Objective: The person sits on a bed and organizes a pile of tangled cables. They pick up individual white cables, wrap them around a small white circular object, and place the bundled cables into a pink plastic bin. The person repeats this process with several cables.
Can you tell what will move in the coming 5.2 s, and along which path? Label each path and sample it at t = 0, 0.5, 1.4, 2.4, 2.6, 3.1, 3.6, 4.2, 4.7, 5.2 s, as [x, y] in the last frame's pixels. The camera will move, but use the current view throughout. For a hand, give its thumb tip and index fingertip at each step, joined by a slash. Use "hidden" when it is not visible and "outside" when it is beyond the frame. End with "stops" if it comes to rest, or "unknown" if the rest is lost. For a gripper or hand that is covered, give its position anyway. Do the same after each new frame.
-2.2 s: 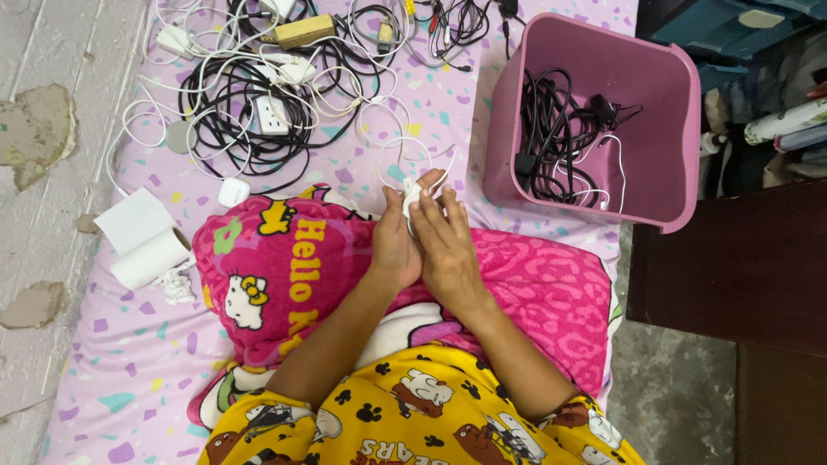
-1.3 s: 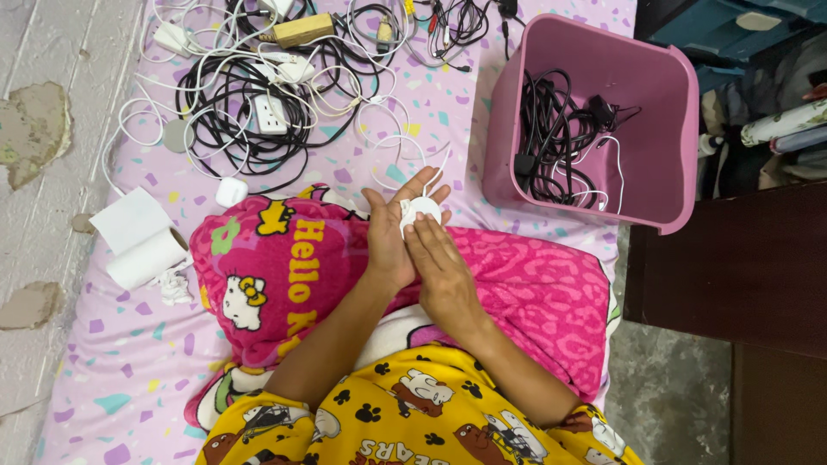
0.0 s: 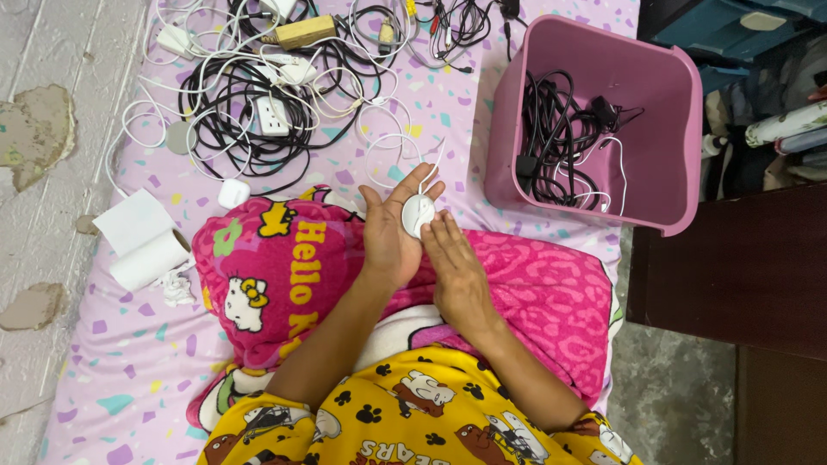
crumpled white tissue: [428, 217] [412, 213] [431, 218] [439, 201] [424, 220] [422, 191] [433, 217] [438, 187] [418, 214] [440, 195]
left hand: [360, 185]/[426, 167] [364, 188]/[430, 168] [364, 188]/[412, 157] [362, 189]/[421, 161] [359, 187]/[419, 159] [361, 188]/[425, 160] [357, 188]/[417, 158] [366, 188]/[427, 160] [375, 186]/[418, 178] [377, 191]/[411, 186]
right hand: [447, 269]/[427, 226] [434, 262]/[413, 224] [452, 270]/[431, 227] [460, 253]/[440, 211] [447, 265]/[427, 226] [442, 234]/[425, 197] [454, 265]/[432, 225] [460, 235]/[440, 196] [444, 264]/[422, 221] [461, 248]/[443, 206]

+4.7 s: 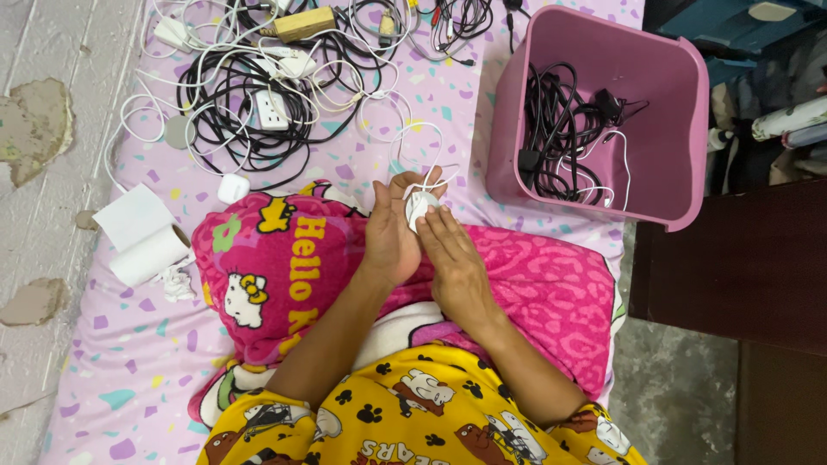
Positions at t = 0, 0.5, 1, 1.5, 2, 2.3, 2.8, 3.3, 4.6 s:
crumpled white tissue: [417, 211] [440, 192] [409, 195] [445, 186] [429, 192] [466, 177] [433, 161] [470, 161] [476, 159]
left hand: [374, 182]/[418, 174] [376, 187]/[410, 182] [383, 183]/[439, 169] [405, 186]/[437, 170] [411, 189]/[435, 170] [428, 203]/[436, 170] [437, 215]/[445, 178] [424, 207]/[432, 176] [412, 184]/[412, 153]
right hand: [444, 261]/[422, 218] [461, 245]/[443, 203] [426, 240]/[412, 204] [466, 242]/[449, 195] [445, 239]/[431, 204] [485, 219]/[482, 184] [445, 196]/[443, 154] [467, 175]/[463, 155] [475, 174]/[492, 153]

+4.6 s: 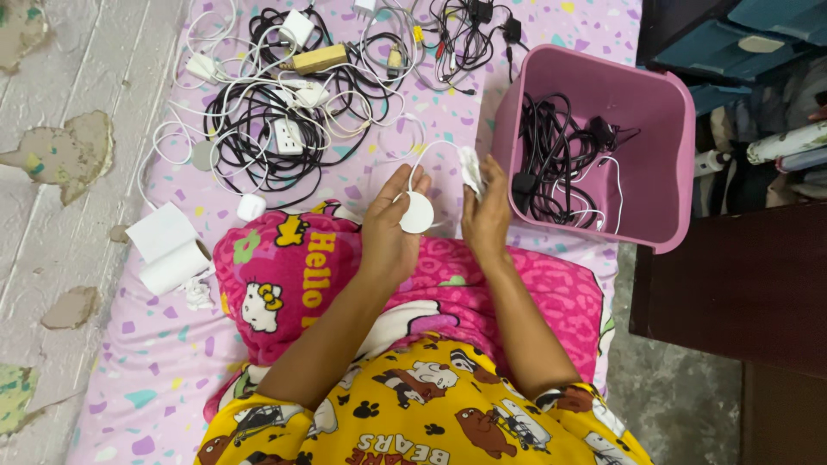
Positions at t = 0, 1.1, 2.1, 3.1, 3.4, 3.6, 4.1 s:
white round charging puck with cable: [413, 213] [431, 218] [436, 224] [430, 219] [425, 214] [426, 215] [430, 218]
crumpled white tissue: [470, 171] [473, 165] [451, 189] [450, 183] [445, 172] [447, 172] [493, 146]
left hand: [408, 196]/[408, 166] [427, 200]/[434, 168] [434, 205]/[440, 174] [435, 207]/[426, 165] [428, 201]/[422, 163] [430, 201]/[425, 165] [430, 205]/[437, 179]
right hand: [470, 185]/[485, 164] [480, 181]/[478, 168] [453, 192]/[451, 186] [450, 180]/[434, 166] [442, 188]/[436, 158] [443, 181]/[440, 161] [494, 147]/[489, 132]

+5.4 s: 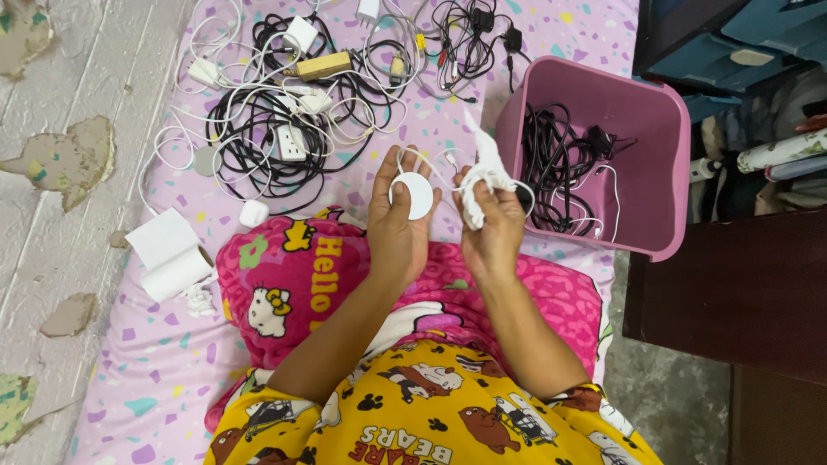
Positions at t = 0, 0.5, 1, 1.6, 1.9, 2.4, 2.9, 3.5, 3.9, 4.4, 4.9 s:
white round charging puck with cable: [412, 196] [416, 194] [411, 199] [435, 221] [444, 228] [442, 229] [441, 233] [427, 225] [439, 234] [438, 237] [414, 222]
crumpled white tissue: [483, 174] [462, 189] [495, 190] [526, 168] [496, 160] [476, 171] [468, 179] [491, 193] [486, 170] [472, 197] [480, 208]
left hand: [399, 185]/[396, 154] [414, 188]/[398, 158] [407, 190]/[405, 167] [438, 210]/[451, 190] [442, 209]/[457, 197] [436, 200]/[455, 194] [447, 217]/[456, 207] [431, 202]/[442, 196] [447, 211]/[457, 210] [450, 213]/[460, 210] [414, 196]/[430, 191]
right hand: [482, 183]/[480, 167] [456, 202]/[464, 184] [498, 190]/[494, 174] [526, 170]/[523, 157] [492, 170]/[491, 153] [467, 185]/[472, 168] [463, 182]/[458, 175] [489, 206]/[483, 189] [491, 182]/[489, 150] [470, 205]/[457, 176] [484, 203]/[478, 195]

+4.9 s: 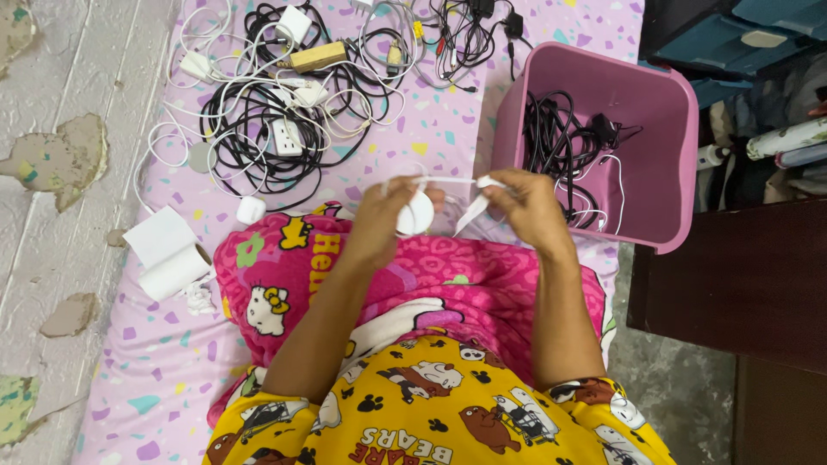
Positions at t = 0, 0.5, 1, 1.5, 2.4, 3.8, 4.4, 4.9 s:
white round charging puck with cable: [413, 212] [415, 187] [421, 188] [422, 188] [405, 172] [420, 206] [428, 211] [406, 214]
crumpled white tissue: [481, 196] [453, 194] [434, 201] [436, 211] [432, 241] [466, 202] [462, 202] [514, 184]
left hand: [413, 185]/[429, 180] [408, 171]/[413, 154] [420, 172]/[425, 156] [433, 178]/[431, 160] [409, 161]/[404, 143] [425, 191]/[432, 179] [445, 216]/[449, 198] [421, 203]/[424, 189]
right hand: [485, 190]/[479, 183] [455, 186]/[453, 183] [441, 206]/[440, 195] [436, 211]/[436, 198] [432, 220]/[411, 214] [466, 187]/[465, 180] [462, 183]/[461, 175] [518, 163]/[516, 154]

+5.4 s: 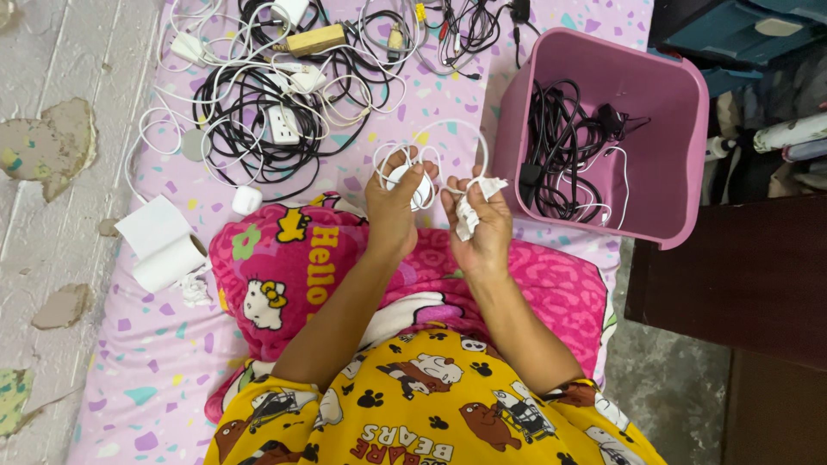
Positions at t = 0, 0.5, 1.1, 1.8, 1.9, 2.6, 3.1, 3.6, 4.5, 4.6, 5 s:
white round charging puck with cable: [411, 185] [415, 184] [410, 181] [389, 189] [392, 190] [432, 205] [432, 207] [412, 200] [412, 183] stops
crumpled white tissue: [474, 204] [469, 203] [455, 208] [498, 193] [499, 191] [470, 194] [469, 195] [507, 180] [461, 202] [460, 202] [467, 202]
left hand: [418, 167]/[413, 151] [424, 169]/[419, 153] [431, 177]/[416, 160] [402, 176]/[394, 162] [406, 176]/[398, 164] [449, 202]/[450, 186] [452, 209]/[445, 189] [429, 194]/[426, 181] [437, 178]/[415, 160] [443, 182]/[419, 162] [433, 178]/[419, 160]
right hand: [477, 186]/[476, 171] [472, 185]/[475, 171] [452, 191]/[456, 179] [501, 172]/[500, 162] [501, 172]/[500, 162] [472, 174]/[475, 166] [468, 170]/[467, 159] [513, 156]/[511, 149] [450, 186]/[460, 181] [450, 189]/[457, 186] [460, 185]/[460, 180]

